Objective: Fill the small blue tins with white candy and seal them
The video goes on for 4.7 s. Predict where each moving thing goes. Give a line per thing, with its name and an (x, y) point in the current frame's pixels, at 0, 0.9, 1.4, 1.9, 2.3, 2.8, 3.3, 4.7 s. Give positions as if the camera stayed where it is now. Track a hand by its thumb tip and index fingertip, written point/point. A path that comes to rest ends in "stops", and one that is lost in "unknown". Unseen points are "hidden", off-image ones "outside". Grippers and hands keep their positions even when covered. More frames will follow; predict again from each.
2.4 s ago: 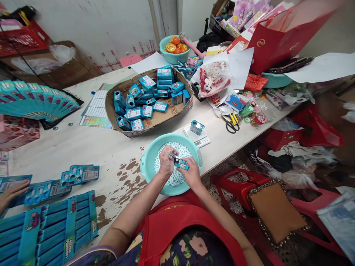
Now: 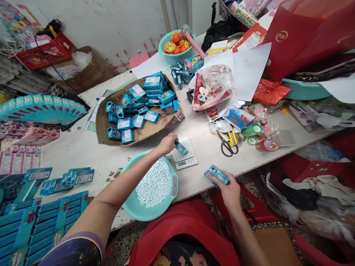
small blue tin: (181, 149) (181, 149) (181, 149) (181, 143) (102, 173) (104, 181) stops
small blue tin: (217, 175) (214, 175) (214, 177) (200, 162) (181, 146) stops
left hand: (174, 146)/(178, 144) (154, 175)/(152, 171) (159, 176)/(159, 175) (176, 146)/(177, 141) (104, 176)/(94, 180) (125, 178)/(124, 175) (148, 190)/(148, 189) (164, 146)/(166, 144)
right hand: (215, 177)/(220, 170) (211, 176)/(217, 170) (210, 178)/(216, 171) (195, 164)/(201, 157) (176, 148)/(182, 141) (205, 173)/(213, 167) (204, 180)/(208, 174) (220, 180)/(223, 176)

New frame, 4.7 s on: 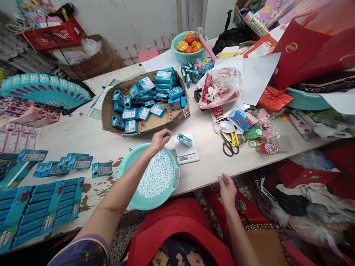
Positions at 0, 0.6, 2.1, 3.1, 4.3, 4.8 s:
small blue tin: (185, 140) (185, 140) (161, 158) (104, 164) (106, 167) (106, 167)
small blue tin: (176, 92) (176, 92) (176, 92) (174, 94) (183, 162) (178, 169)
left hand: (169, 138)/(171, 137) (153, 164)/(156, 164) (142, 152)/(151, 152) (105, 164)/(100, 165) (153, 182)/(149, 175) (169, 179)/(170, 176)
right hand: (220, 177)/(222, 174) (210, 191)/(213, 188) (162, 161)/(160, 155) (168, 99)/(170, 88) (174, 163)/(177, 158) (172, 174)/(177, 169)

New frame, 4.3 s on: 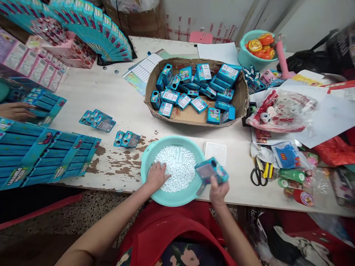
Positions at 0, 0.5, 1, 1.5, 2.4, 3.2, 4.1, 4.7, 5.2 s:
small blue tin: (212, 171) (202, 175) (199, 182) (184, 181) (186, 183) (187, 179) (196, 176) (201, 168) (180, 178)
left hand: (171, 176)/(167, 166) (191, 181)/(190, 176) (177, 158)/(177, 162) (179, 159)/(179, 161) (184, 165)/(183, 167) (187, 161)/(187, 162) (183, 152)/(184, 151) (173, 188)/(173, 184) (175, 160)/(175, 161)
right hand: (212, 172)/(214, 167) (204, 181)/(207, 177) (194, 187)/(201, 180) (181, 183)/(184, 177) (180, 186)/(185, 178) (182, 182)/(186, 175) (193, 179)/(201, 173) (199, 169)/(207, 167) (177, 179)/(181, 173)

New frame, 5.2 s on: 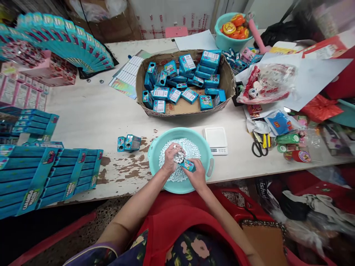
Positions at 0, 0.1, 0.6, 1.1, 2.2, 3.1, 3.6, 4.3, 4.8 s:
small blue tin: (187, 165) (186, 165) (190, 162) (191, 162) (191, 154) (221, 131) stops
small blue tin: (190, 95) (190, 95) (190, 95) (190, 95) (190, 95) (193, 92) (202, 167) (201, 165) (195, 165)
left hand: (179, 148)/(179, 150) (179, 146)/(179, 148) (180, 141)/(180, 148) (184, 141)/(184, 147) (176, 133)/(179, 138) (194, 99)/(187, 90) (193, 162)/(195, 149) (198, 170)/(195, 172) (184, 148)/(184, 148)
right hand: (185, 166)/(187, 160) (183, 166)/(186, 161) (185, 166)/(188, 159) (187, 163)/(191, 156) (188, 158)/(192, 150) (239, 144)/(245, 140) (201, 169)/(201, 160) (195, 168)/(204, 162) (192, 166)/(195, 160)

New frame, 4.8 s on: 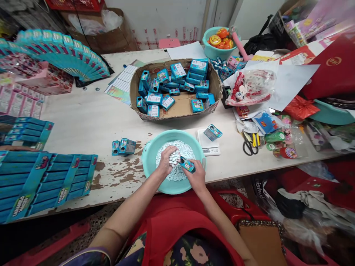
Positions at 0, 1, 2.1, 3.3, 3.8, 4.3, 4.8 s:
left hand: (176, 148)/(176, 149) (176, 140)/(177, 146) (179, 140)/(183, 142) (173, 155)/(171, 158) (171, 144)/(171, 148) (175, 141)/(177, 153) (175, 142)/(178, 155)
right hand: (184, 166)/(188, 161) (179, 163)/(182, 157) (183, 161)/(186, 154) (182, 164)/(183, 157) (178, 166)/(180, 159) (182, 167)/(185, 160) (184, 166)/(187, 159)

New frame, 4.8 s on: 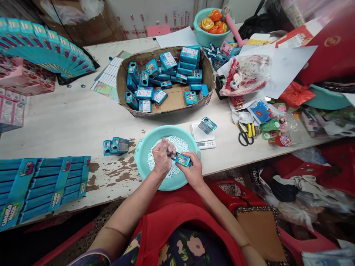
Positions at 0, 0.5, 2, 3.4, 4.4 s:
small blue tin: (207, 125) (207, 125) (184, 153) (208, 127) (204, 136)
small blue tin: (181, 159) (181, 162) (216, 152) stops
left hand: (165, 138)/(170, 151) (163, 134)/(163, 142) (167, 139)/(172, 141) (178, 127)/(177, 126) (205, 135)/(203, 127)
right hand: (178, 162)/(180, 155) (179, 168)/(183, 157) (184, 157)/(185, 149) (229, 155)/(230, 153) (208, 145)/(213, 134)

